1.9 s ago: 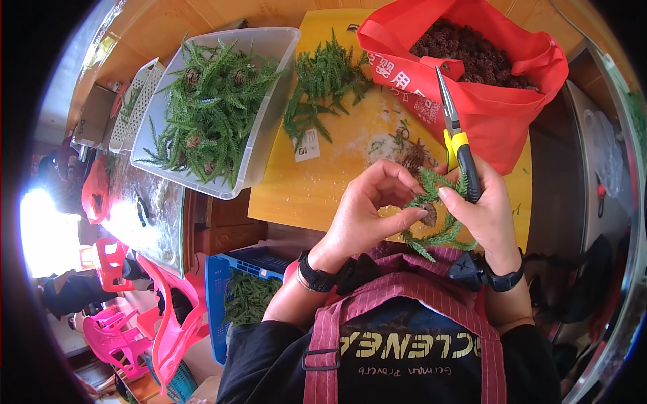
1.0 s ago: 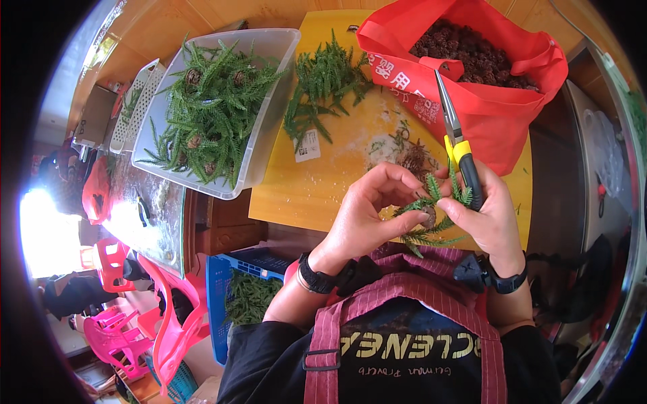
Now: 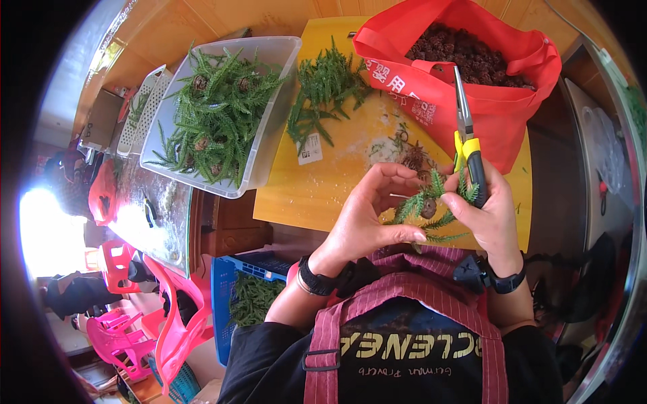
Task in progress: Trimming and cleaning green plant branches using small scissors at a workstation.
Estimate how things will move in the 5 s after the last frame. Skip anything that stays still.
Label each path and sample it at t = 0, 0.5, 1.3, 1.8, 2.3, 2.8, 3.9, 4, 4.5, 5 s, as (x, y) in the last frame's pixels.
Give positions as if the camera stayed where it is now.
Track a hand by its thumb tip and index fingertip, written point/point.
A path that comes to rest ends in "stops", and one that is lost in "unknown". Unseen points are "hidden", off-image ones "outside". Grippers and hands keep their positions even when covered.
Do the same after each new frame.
yellow and black needle-nose pliers: (468, 142) (483, 164) (531, 145) (521, 185) (504, 192) (494, 186) stops
small green wreath with pine cone: (433, 208) (435, 220) (137, 75) hidden hidden hidden hidden hidden hidden hidden
small brown pine cone: hidden hidden hidden hidden hidden (386, 166) (414, 169) (417, 171) (413, 182) (418, 192)
left hand: (425, 228)/(411, 181) (425, 222)/(423, 197) (136, 89)/(128, 89) (151, 87)/(161, 72) (397, 181)/(403, 148) (391, 168)/(392, 156) (410, 173)/(416, 155) (413, 175)/(419, 156) (414, 196)/(410, 168) (424, 215)/(415, 179)
right hand: (447, 199)/(455, 177) (451, 210)/(461, 191) (511, 187)/(512, 176) (528, 215)/(528, 203) (510, 211)/(522, 202) (474, 191)/(476, 186) (468, 149)/(469, 149) (491, 141)/(490, 138) (437, 196)/(437, 187) (435, 196)/(435, 190)

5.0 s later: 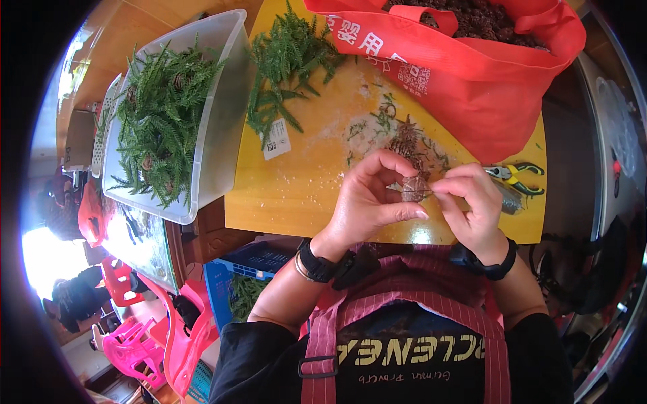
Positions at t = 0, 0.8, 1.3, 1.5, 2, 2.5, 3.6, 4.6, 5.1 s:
small brown pine cone: (413, 188) (419, 196) (419, 199) (415, 203) (410, 215) (406, 208) (418, 200) (423, 217) (422, 200)
thin metal wire piece: (412, 191) (419, 191) (430, 191) (427, 197) (421, 211) hidden (426, 198) (430, 209) (432, 198)
left hand: (422, 220)/(409, 171) (424, 219)/(417, 182) (410, 200)/(421, 183) (408, 203)/(419, 192) (412, 210)/(413, 210) (414, 197)/(418, 201) (413, 198)/(420, 187) (421, 223)/(424, 206) (429, 216)/(425, 192)
right hand: (437, 190)/(437, 185) (437, 192)/(441, 185) (437, 195)/(440, 183) (435, 200)/(438, 189) (429, 211)/(435, 202) (419, 218)/(415, 181) (431, 210)/(436, 189) (435, 221)/(442, 213) (445, 198)/(444, 186)

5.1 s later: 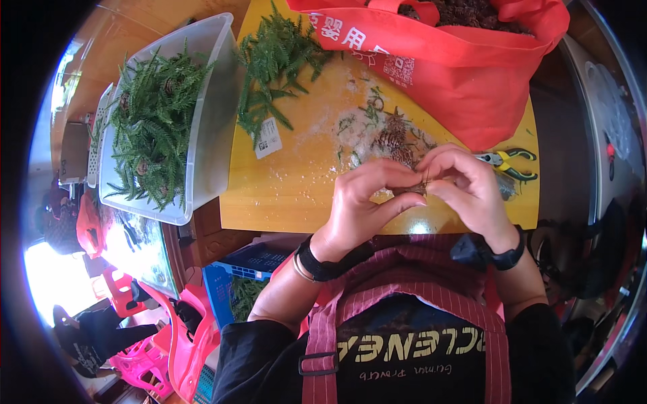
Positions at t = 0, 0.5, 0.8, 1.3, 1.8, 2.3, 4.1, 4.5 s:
yellow and black needle-nose pliers: (502, 162) (498, 161) (499, 162) (514, 173) (474, 185) (469, 186) (454, 187) (449, 188)
small brown pine cone: (412, 189) (402, 171) (397, 168) (391, 170) (394, 173) (396, 176) (387, 158) (379, 160)
thin metal wire piece: (423, 186) (401, 158) (394, 148) (394, 155) (402, 161) (402, 159) (400, 142) (396, 142)
left hand: (420, 205)/(414, 181) (386, 172)/(405, 147) (384, 169)/(397, 136) (378, 170)/(384, 146) (377, 175)/(388, 151) (380, 179)/(391, 155) (389, 165)/(388, 144) (394, 175)/(385, 163)
right hand: (435, 186)/(434, 174) (515, 186)/(513, 164) (523, 181)/(521, 163) (532, 189)/(537, 177) (489, 219)/(506, 205) (482, 218)/(499, 210) (458, 215)/(480, 214) (461, 215)/(467, 211)

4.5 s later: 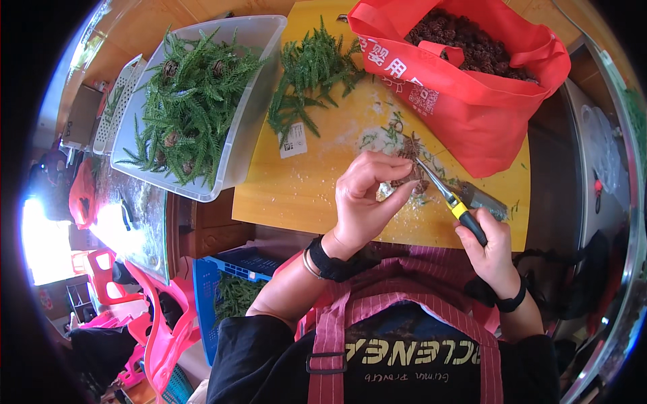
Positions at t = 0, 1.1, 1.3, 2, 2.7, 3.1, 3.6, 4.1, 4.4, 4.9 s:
yellow and black needle-nose pliers: (454, 203) (484, 184) (492, 184) stops
small brown pine cone: (400, 172) (402, 159) (399, 158) (427, 181) (432, 195) (435, 204) (440, 198) (448, 194) hidden hidden
small plain green wreath: (291, 112) (291, 112) (291, 112) (291, 112) (291, 112) (291, 112) (292, 106) (339, 137) (417, 180) (431, 184)
left hand: (411, 187)/(406, 174) (392, 163)/(395, 149) (392, 161)/(395, 137) (412, 184)/(420, 164) (385, 161)/(381, 147) (422, 197)/(424, 173) (306, 138)/(296, 125) (316, 139)/(319, 121) (390, 171)/(395, 155) (412, 201)/(417, 166)
right hand: (461, 228)/(466, 226) (503, 197)/(509, 189) (469, 188)/(463, 182) (444, 181)/(447, 164) (443, 187)/(441, 167) (446, 190)/(429, 171) (441, 191)/(429, 186) (449, 186)/(437, 185) (455, 185)/(449, 185) (442, 194)/(443, 184)

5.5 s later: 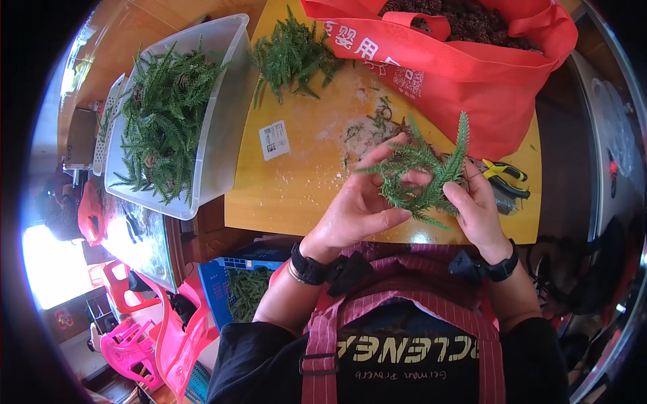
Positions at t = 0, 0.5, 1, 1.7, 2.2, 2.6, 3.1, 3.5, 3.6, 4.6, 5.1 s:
left hand: (409, 217)/(401, 139) (404, 209)/(395, 149) (402, 198)/(399, 152) (407, 199)/(409, 153) (404, 199)/(396, 143) (405, 200)/(397, 146) (405, 209)/(402, 147) (404, 207)/(403, 145) (403, 207)/(401, 145) (411, 219)/(392, 150) (384, 197)/(393, 145)

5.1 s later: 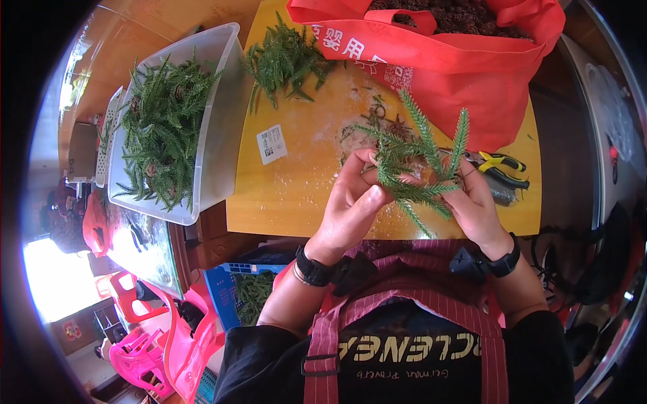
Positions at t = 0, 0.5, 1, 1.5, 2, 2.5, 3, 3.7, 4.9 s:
small brown pine cone: (456, 184) (454, 186) (455, 188) (450, 189) (455, 185) (462, 191) (470, 199) (457, 205) (457, 212)
small plain green wreath: (414, 170) (414, 172) (412, 177) (410, 178) (414, 166) (413, 165) (423, 179) (414, 219) (413, 223)
left hand: (378, 194)/(386, 143) (379, 194)/(391, 175) (389, 196)/(403, 181) (402, 204)/(407, 176) (386, 188)/(379, 154) (402, 202)/(387, 159) (414, 241)/(417, 184) (425, 233)/(420, 170) (416, 228)/(422, 183)
right hand: (442, 185)/(428, 154) (440, 192)/(428, 157) (437, 191)/(429, 161) (434, 193)/(430, 173) (436, 186)/(432, 166) (459, 199)/(453, 183) (441, 206)/(452, 181) (438, 214)/(431, 197) (439, 211)/(425, 207)

